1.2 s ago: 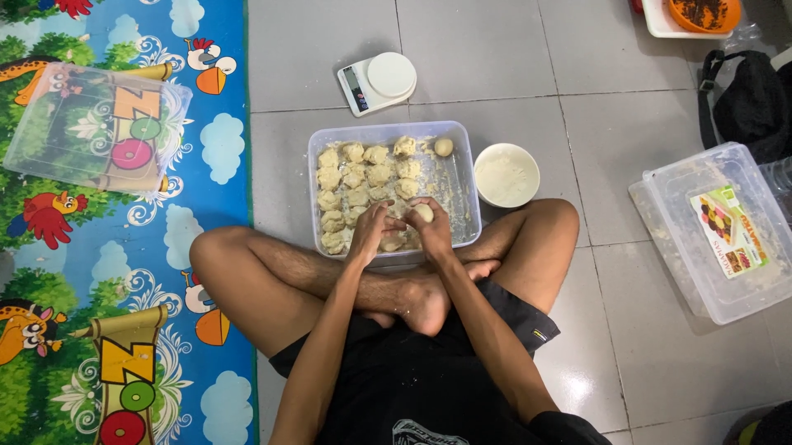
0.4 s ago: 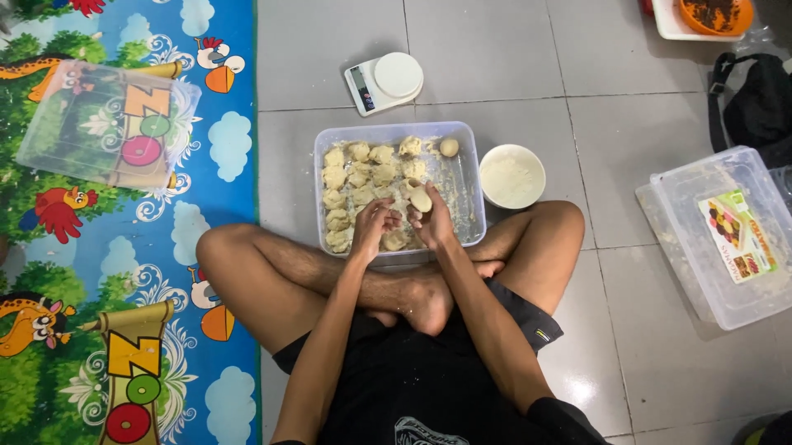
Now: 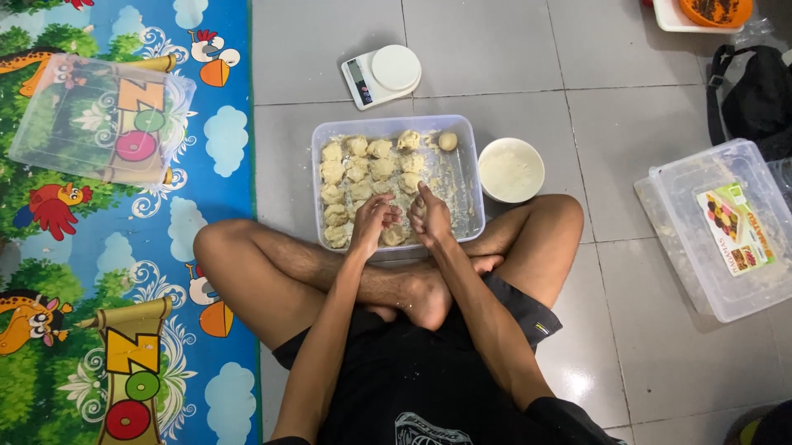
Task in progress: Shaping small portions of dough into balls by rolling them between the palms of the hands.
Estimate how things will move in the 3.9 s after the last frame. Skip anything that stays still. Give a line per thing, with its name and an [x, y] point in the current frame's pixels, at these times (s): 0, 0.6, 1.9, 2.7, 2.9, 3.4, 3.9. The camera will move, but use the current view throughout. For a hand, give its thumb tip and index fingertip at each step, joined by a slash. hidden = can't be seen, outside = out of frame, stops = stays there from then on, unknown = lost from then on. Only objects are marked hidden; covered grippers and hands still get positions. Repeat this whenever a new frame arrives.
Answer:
right hand: [422, 182]/[422, 204] [432, 180]/[417, 197] [425, 185]/[422, 203] [432, 184]/[435, 208] [433, 186]/[429, 195] [427, 184]/[426, 202] [425, 188]/[412, 184]

